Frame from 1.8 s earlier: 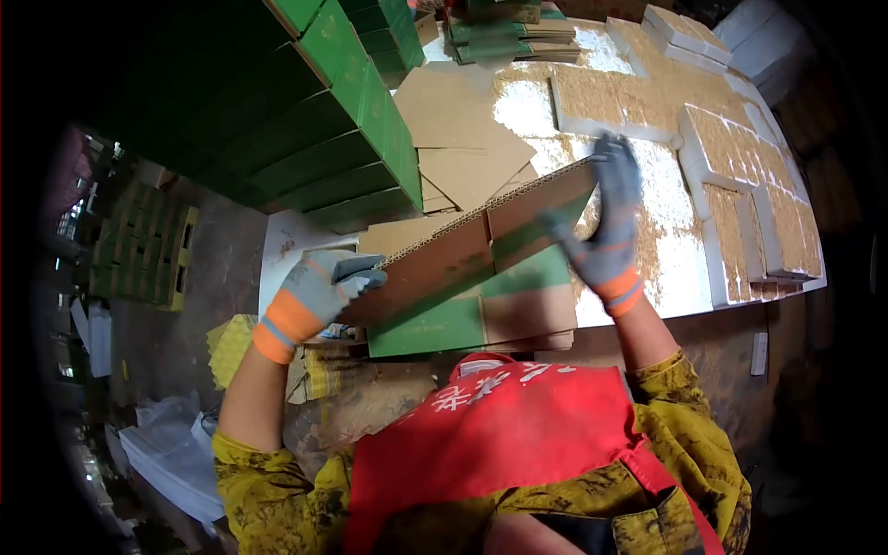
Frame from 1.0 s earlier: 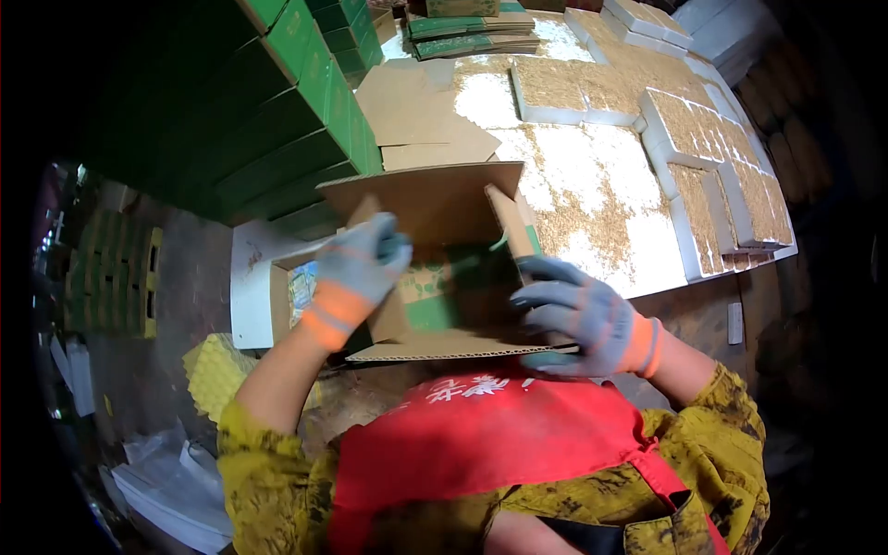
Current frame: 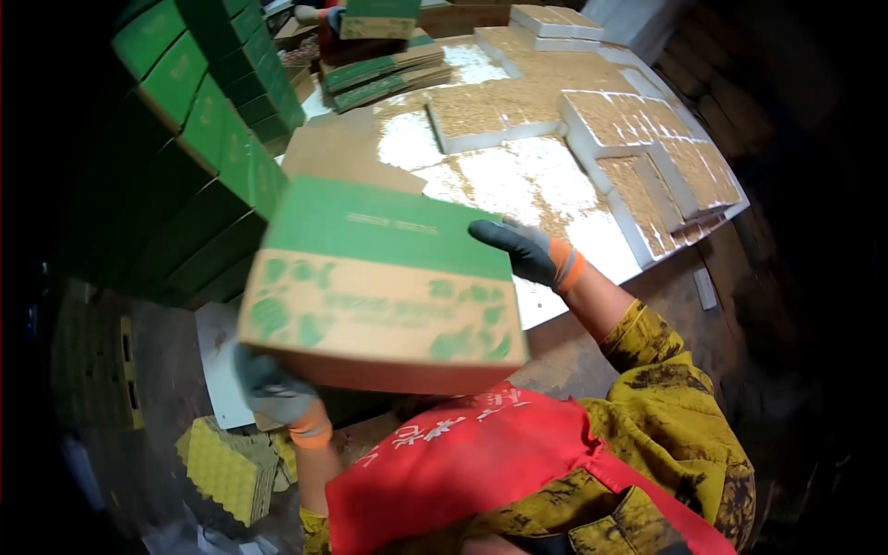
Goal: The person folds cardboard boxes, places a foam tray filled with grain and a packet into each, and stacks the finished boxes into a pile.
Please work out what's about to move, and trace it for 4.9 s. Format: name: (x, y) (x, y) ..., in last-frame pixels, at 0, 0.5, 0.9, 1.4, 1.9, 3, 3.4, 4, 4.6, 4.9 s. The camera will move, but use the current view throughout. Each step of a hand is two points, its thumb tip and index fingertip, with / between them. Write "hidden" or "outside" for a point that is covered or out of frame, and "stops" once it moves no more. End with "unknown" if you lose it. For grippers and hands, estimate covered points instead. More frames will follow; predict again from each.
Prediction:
green and brown cardboard box: (386, 284) (398, 328) (381, 317) (381, 313) (390, 307) (386, 312) (386, 312) (386, 312) (396, 313) (394, 312)
foam tray of grain: (697, 176) (697, 176) (692, 172) (685, 184) (495, 182) (393, 318) (393, 318) (393, 318) hidden hidden
small colorful packet: hidden hidden hidden hidden hidden hidden (262, 370) (232, 304) hidden hidden
brown cardboard sheet: hidden hidden hidden hidden hidden (325, 215) (325, 215) (410, 147) (301, 361) (329, 354)
left hand: (262, 355)/(262, 319) (294, 313)/(290, 305) (284, 324)/(276, 316) (287, 311)/(286, 307) (296, 296)/(298, 297) (283, 368)/(275, 376) (263, 375)/(261, 385) (244, 338)/(243, 329) (329, 342)/(295, 331) (325, 344)/(299, 331)
right hand: (475, 235)/(451, 239) (568, 284)/(562, 249) (699, 196)/(691, 203) (700, 212)/(700, 212) (602, 237)/(594, 212) (392, 209)/(397, 201) (413, 185)/(419, 173) (494, 139)/(488, 138) (463, 296)/(441, 269) (412, 325)/(360, 327)

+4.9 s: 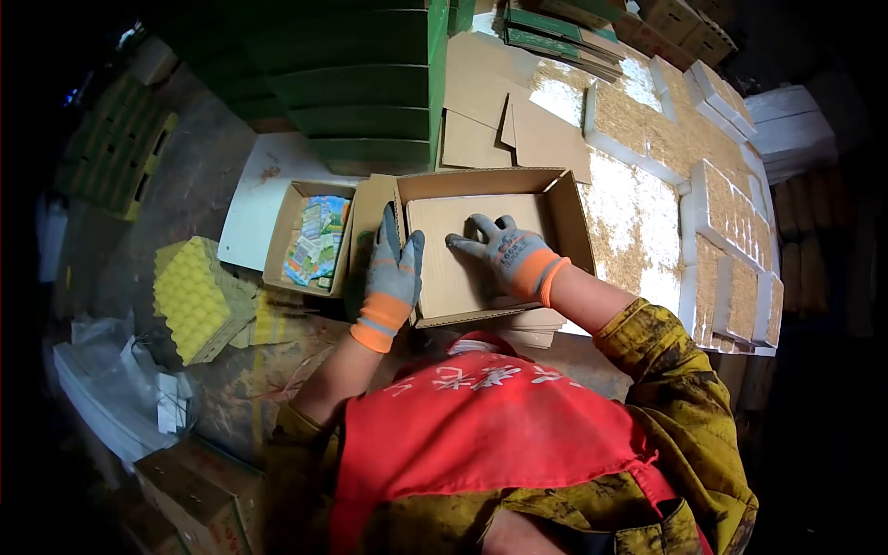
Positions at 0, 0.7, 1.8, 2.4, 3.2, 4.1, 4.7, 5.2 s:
green and brown cardboard box: (369, 229) (369, 229) (369, 229) (369, 229) (459, 241) (619, 272) (612, 249) (612, 249)
tall stack of green boxes: (354, 76) (354, 76) (354, 76) (354, 76) (354, 76) (354, 76) (354, 76) outside
small open carton of packets: (311, 240) (311, 240) (311, 240) (311, 240) (314, 238) (486, 251) stops
pile of flattened cartons: (369, 233) (369, 233) (369, 233) (369, 233) (458, 245) (619, 275) (613, 252) (613, 252)
left hand: (414, 236)/(390, 208) (445, 258)/(425, 244) unknown
right hand: (505, 270)/(454, 241) (534, 248)/(536, 224) unknown

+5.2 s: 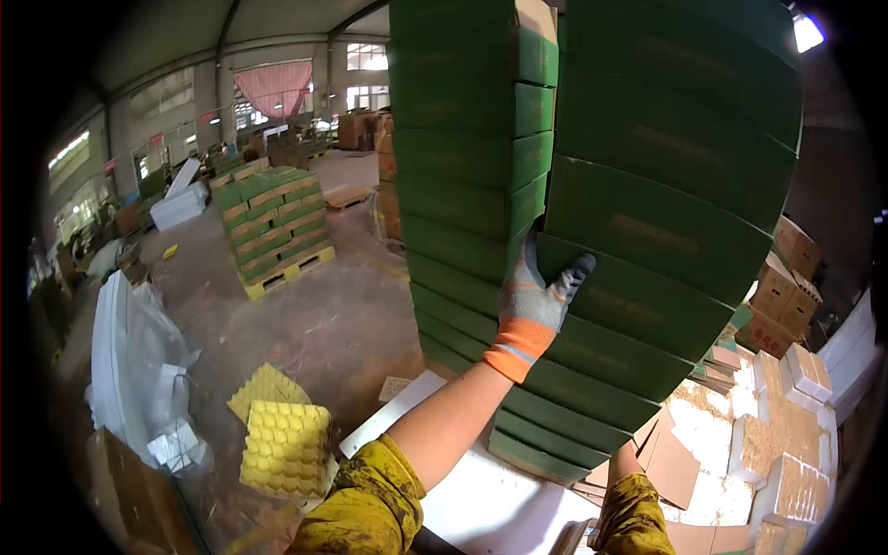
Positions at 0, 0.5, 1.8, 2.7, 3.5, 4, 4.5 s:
tall stack of green boxes: (631, 264) (621, 296) (416, 237) (431, 310) (430, 323) (419, 325) (419, 344)
left hand: (564, 260)/(550, 224) (501, 335)/(472, 279) (291, 223)/(305, 214) (313, 212)/(324, 201) (321, 213)/(333, 204) (323, 215)/(321, 200) (335, 238)/(330, 225)
right hand: (618, 388)/(601, 380) (599, 426)/(581, 420) (479, 399)/(485, 392) (483, 390)/(489, 389) (470, 416)/(477, 409) stops

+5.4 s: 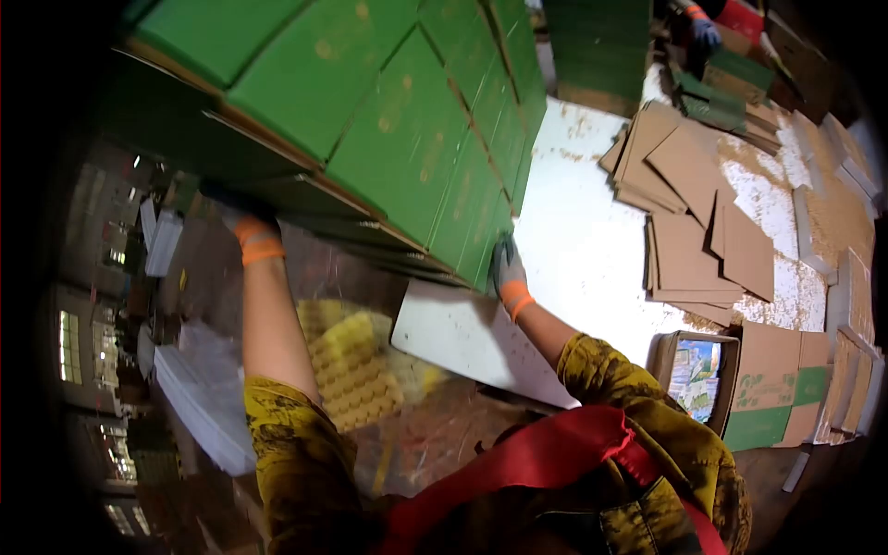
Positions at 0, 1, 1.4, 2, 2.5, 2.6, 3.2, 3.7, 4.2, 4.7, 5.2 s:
green and brown cardboard box: (777, 388) (777, 388) (777, 388) (777, 388) (787, 390) (797, 389) (846, 425) (850, 433) (837, 415) (817, 439) (808, 417)
tall stack of green boxes: (361, 146) (322, 140) stops
left hand: (205, 183)/(220, 163) (199, 217)/(211, 185) (492, 363)/(502, 350) (734, 425)/(736, 404) (777, 400)/(780, 373) (784, 397)/(786, 369) (835, 418)/(827, 400) (843, 414)/(842, 396) (826, 418)/(822, 395) (824, 414)/(819, 398) (794, 371)/(785, 350)
right hand: (499, 247)/(507, 235) (527, 319)/(533, 288) (557, 396)/(550, 381) (763, 443)/(766, 419) (818, 382)/(826, 371) (832, 380)/(834, 371) unknown

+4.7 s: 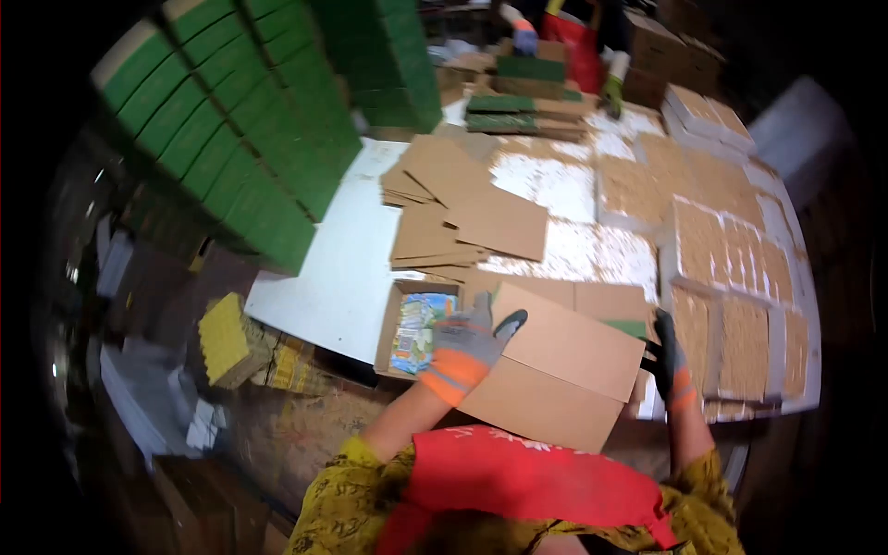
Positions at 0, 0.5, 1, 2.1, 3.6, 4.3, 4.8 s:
green and brown cardboard box: (555, 368) (534, 343) (530, 348) (535, 342) (550, 327) (554, 349) (444, 271)
foam tray of grain: (744, 347) (744, 347) (743, 340) (550, 341) (545, 329) hidden hidden
brown cardboard sheet: (502, 222) (502, 222) (502, 222) (502, 222) (587, 214) (573, 356) hidden
left hand: (515, 320)/(482, 296) (457, 279)/(469, 271) (477, 304)/(480, 298) (493, 300)/(490, 280) (511, 336)/(516, 318) (515, 353)/(498, 327) (351, 311)/(359, 298)
right hand: (654, 320)/(639, 313) (586, 438)/(590, 414) (742, 365)/(738, 374) (598, 351)/(617, 319) (625, 251)/(613, 233) (616, 355)/(626, 340) (500, 273)/(489, 276)

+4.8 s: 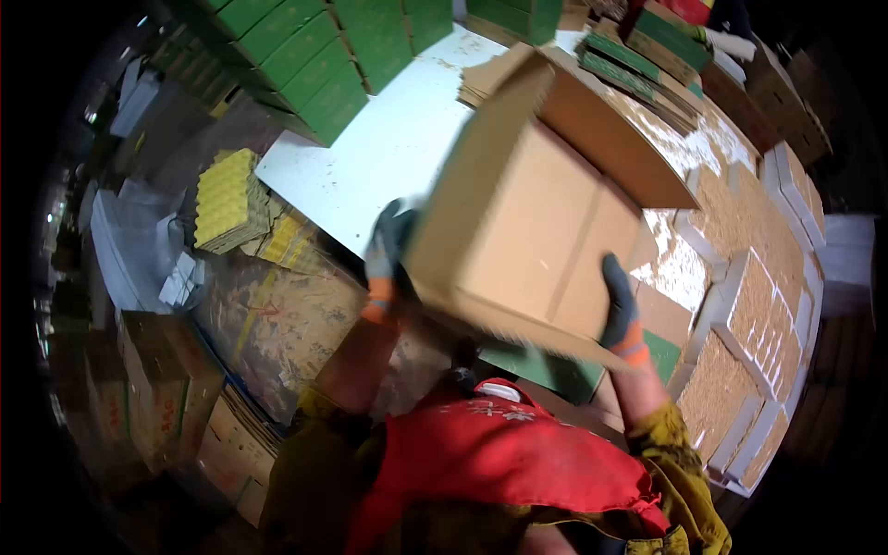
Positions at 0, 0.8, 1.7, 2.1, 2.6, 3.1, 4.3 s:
green and brown cardboard box: (534, 222) (363, 178) stops
green and brown cardboard box: (610, 340) (610, 340) (617, 316) (624, 312) (625, 316) (600, 313) (595, 323)
left hand: (396, 225)/(408, 209) (526, 318)/(532, 284) (624, 345)/(620, 329) (644, 375)/(638, 337) (638, 290)/(643, 256) (639, 319)/(624, 328) (633, 359)/(648, 351)
right hand: (605, 262)/(585, 253) (573, 277)/(606, 255) (718, 397)/(766, 374) (706, 398)/(754, 366) (679, 441)/(707, 431) (663, 456)/(679, 428) (630, 410)/(616, 394)

